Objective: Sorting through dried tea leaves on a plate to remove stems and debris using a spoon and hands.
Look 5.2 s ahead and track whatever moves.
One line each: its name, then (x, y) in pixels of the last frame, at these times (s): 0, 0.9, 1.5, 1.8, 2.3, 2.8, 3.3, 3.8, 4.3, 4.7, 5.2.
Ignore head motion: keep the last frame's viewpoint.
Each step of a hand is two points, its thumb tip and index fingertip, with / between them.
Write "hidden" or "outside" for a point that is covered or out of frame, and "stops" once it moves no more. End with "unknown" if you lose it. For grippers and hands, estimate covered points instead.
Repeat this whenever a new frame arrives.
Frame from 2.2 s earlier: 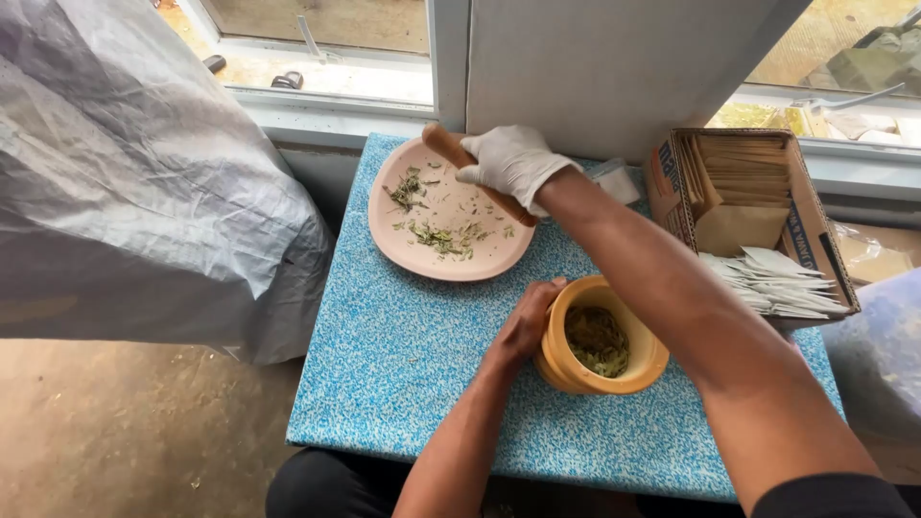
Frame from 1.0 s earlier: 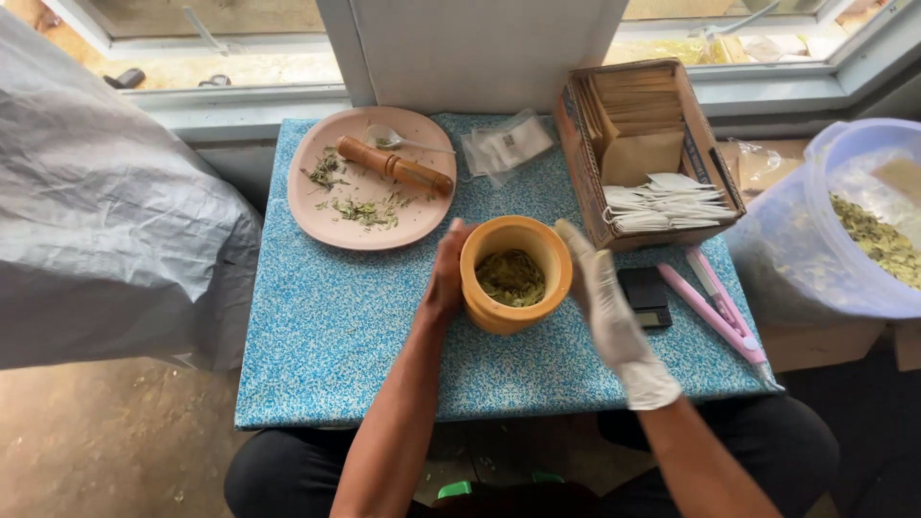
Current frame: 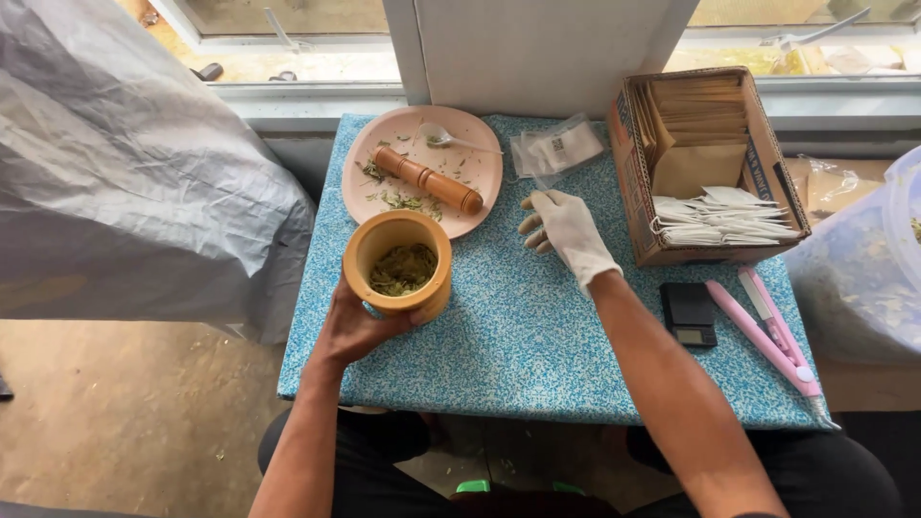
wooden pestle: (426, 178) (426, 178) (426, 178) (426, 178) (518, 250) (492, 222) (493, 214) (499, 215) (508, 211) stops
wooden mortar: (399, 266) (361, 265) (378, 259) (375, 259) stops
pink plate: (422, 174) (481, 224) (522, 272) stops
white plastic spoon: (456, 141) (456, 141) (456, 141) (456, 141) (456, 141) (456, 141) (456, 141) (488, 173) (519, 204) (543, 229) (557, 230)
left hand: (442, 312)/(388, 229) (404, 307)/(354, 238) (417, 306)/(371, 237) (417, 304)/(367, 232) (410, 308)/(361, 233) (408, 307)/(361, 234) (409, 308)/(362, 235) (408, 309)/(365, 234) (407, 310)/(362, 235) (408, 309)/(357, 228) (408, 313)/(326, 227)
right hand: (531, 196)/(521, 204) (548, 241)/(554, 254) (599, 288)/(605, 302) (596, 266)/(610, 273) (524, 272)/(540, 251) (476, 229)/(502, 199) (467, 218)/(508, 177) (486, 211)/(512, 184) (504, 213)/(519, 189) (550, 216)/(559, 218) (573, 235)/(586, 239)

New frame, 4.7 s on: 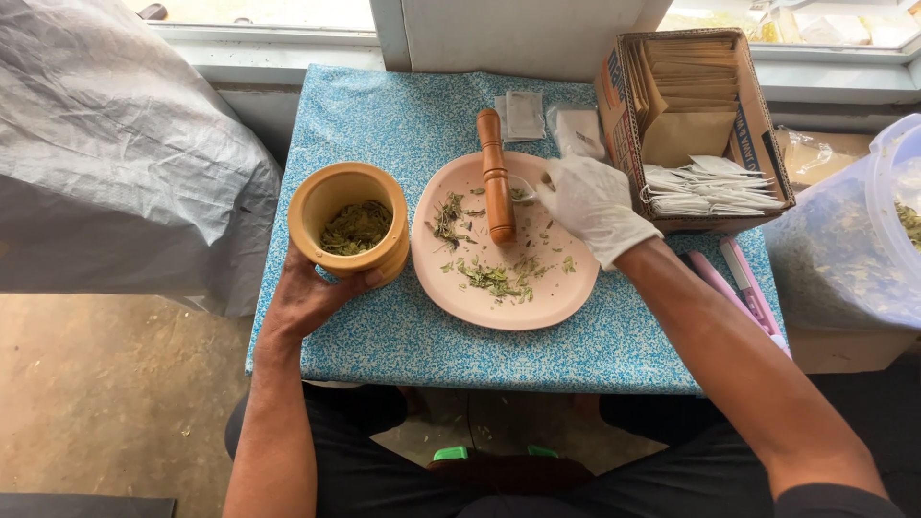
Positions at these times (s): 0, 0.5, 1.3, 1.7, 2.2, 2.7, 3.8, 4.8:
wooden mortar: (348, 222) (348, 224) (345, 220) (344, 221) (348, 221) (350, 224) (392, 218) (438, 209)
white plastic spoon: (535, 194) (549, 196) (575, 177) (510, 168) (501, 149) (492, 149) (565, 192) hidden
left hand: (391, 279)/(333, 189) (391, 283)/(298, 187) (391, 281)/(313, 198) (386, 280)/(306, 198) (389, 281)/(307, 200) (389, 282)/(307, 198) (407, 269)/(356, 183) (446, 248)/(444, 169)
right hand: (540, 181)/(548, 184) (561, 203)/(574, 207) (569, 207)/(581, 194) (480, 196)/(524, 207) (495, 195)/(520, 190) (472, 194)/(515, 184) (551, 213)/(533, 183) (477, 203)/(455, 194)

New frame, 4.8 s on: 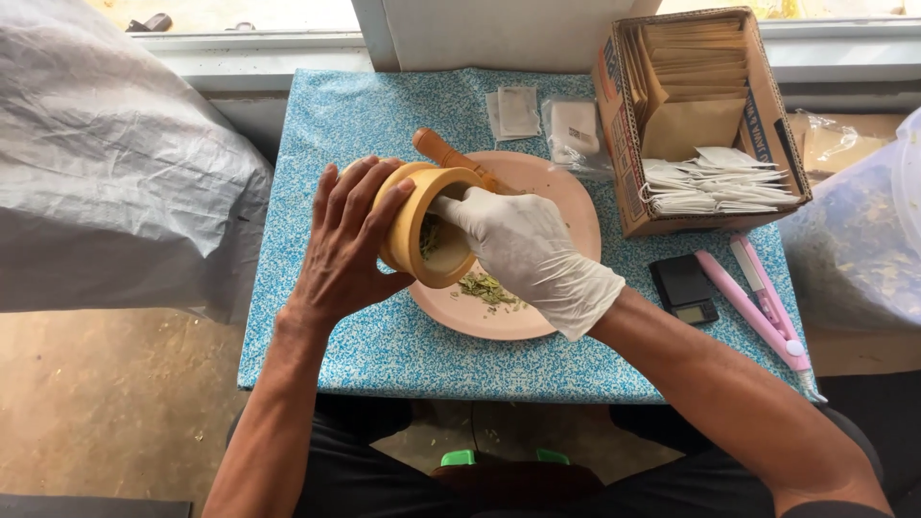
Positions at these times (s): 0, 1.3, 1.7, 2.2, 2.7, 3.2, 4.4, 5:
wooden mortar: (417, 220) (432, 219) (436, 220) (432, 216) (434, 206) (429, 193) (427, 188) (426, 196)
white plastic spoon: hidden hidden (460, 226) (489, 220) (491, 211) (492, 202) (479, 190) (476, 217)
left hand: (431, 259)/(418, 179) (450, 256)/(435, 186) (449, 252)/(435, 185) (449, 247)/(439, 186) (446, 239)/(446, 187) (444, 222)/(451, 179) (451, 222)/(434, 178) (448, 230)/(434, 187)
right hand: (459, 212)/(436, 204) (478, 222)/(452, 208) (480, 228)/(456, 227) (534, 228)/(502, 219) (503, 212)/(477, 198) (533, 213)/(506, 203) (525, 208)/(481, 178) (523, 231)/(477, 210)

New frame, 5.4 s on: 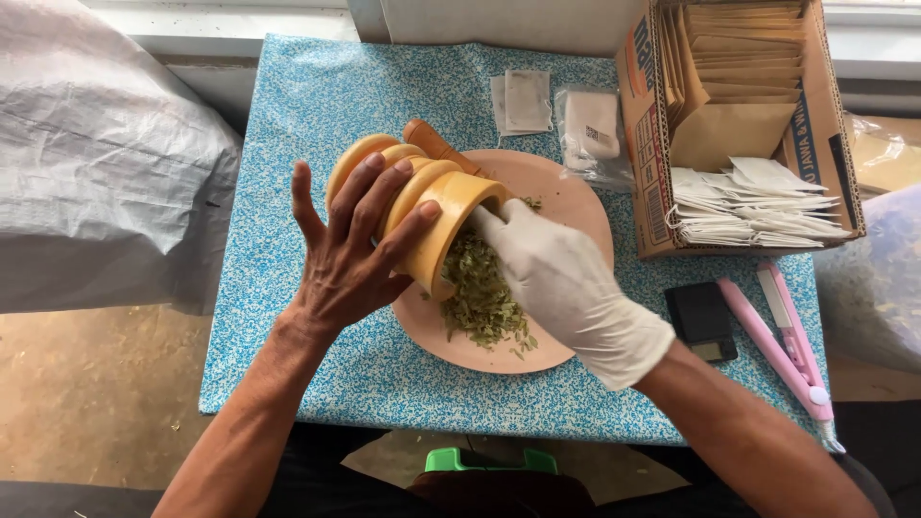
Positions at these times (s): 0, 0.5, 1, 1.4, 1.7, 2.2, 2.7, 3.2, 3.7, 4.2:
white plastic spoon: (464, 240) (452, 242) (466, 226) (500, 238) (496, 237) (487, 234) (488, 262) (476, 242) (464, 247) (505, 225)
left hand: (435, 261)/(432, 203) (428, 247)/(422, 201) (434, 237)/(423, 208) (433, 237)/(421, 204) (443, 242)/(433, 214) (439, 250)/(431, 212) stops
right hand: (502, 237)/(468, 196) (502, 261)/(441, 235) (501, 230)/(458, 204) (577, 253)/(510, 228) (535, 232)/(485, 205) (556, 258)/(495, 225) (560, 283)/(489, 256) (540, 260)/(474, 233) (499, 265)/(456, 233) (580, 257)/(520, 222)

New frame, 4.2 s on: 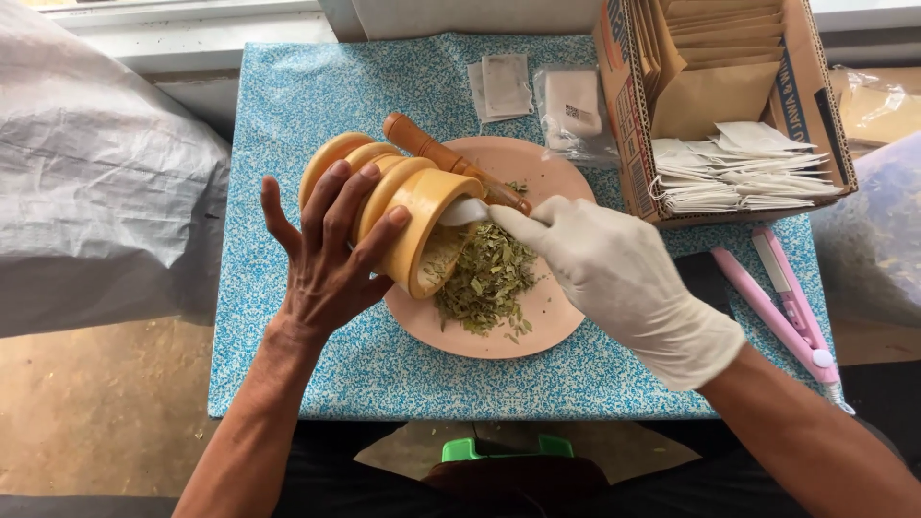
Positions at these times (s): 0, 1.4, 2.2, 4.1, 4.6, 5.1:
wooden mortar: (396, 213) (386, 204) (373, 206) (336, 217) (308, 211) (298, 201)
white plastic spoon: (484, 210) (513, 240) (502, 227) (401, 227) (333, 194) (323, 195)
left hand: (418, 238)/(401, 210) (408, 227)/(385, 197) (399, 233)/(364, 195) (372, 250)/(247, 162) (304, 186)/(321, 157) (341, 232)/(325, 170)
right hand: (561, 237)/(497, 206) (569, 263)/(528, 238) (559, 257)/(525, 222) unknown

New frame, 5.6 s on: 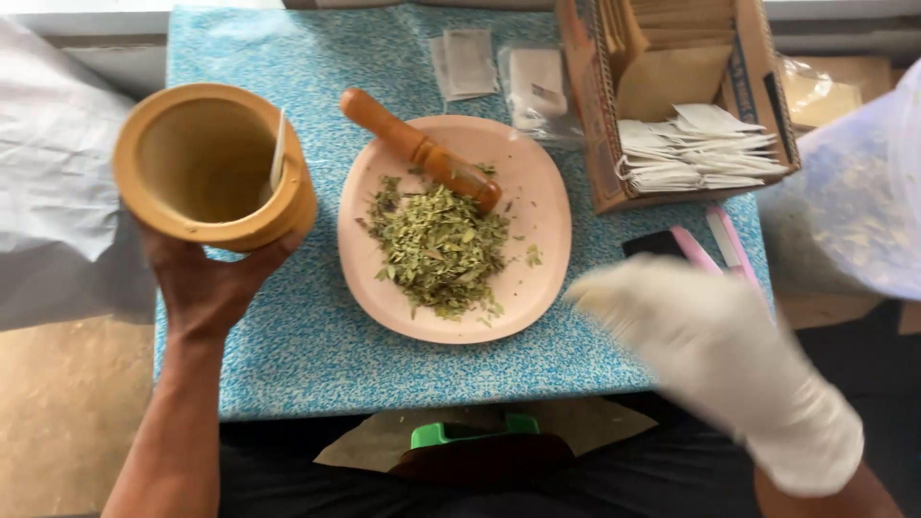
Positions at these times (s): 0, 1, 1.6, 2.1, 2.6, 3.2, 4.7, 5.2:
wooden pestle: (422, 150) (422, 150) (422, 150) (422, 150) (422, 150) (419, 139) (137, 60) (152, 41)
wooden mortar: (216, 170) (234, 111) (238, 125) stops
white plastic spoon: (278, 152) (266, 77) (266, 77) (266, 77) (266, 77) (266, 77) hidden hidden
left hand: (293, 228)/(173, 154) (312, 161)/(112, 91) (270, 260)/(237, 223) (336, 222)/(324, 178) (319, 237)/(313, 179) (318, 237)/(324, 192) (317, 240)/(327, 234) (324, 239)/(334, 232)
right hand: (598, 319)/(580, 290) (566, 145)/(534, 109) (577, 149)/(536, 111) (578, 151)/(536, 113) (516, 131)/(495, 115) (413, 150)/(427, 120) (132, 87)/(174, 48) (146, 59)/(177, 13)

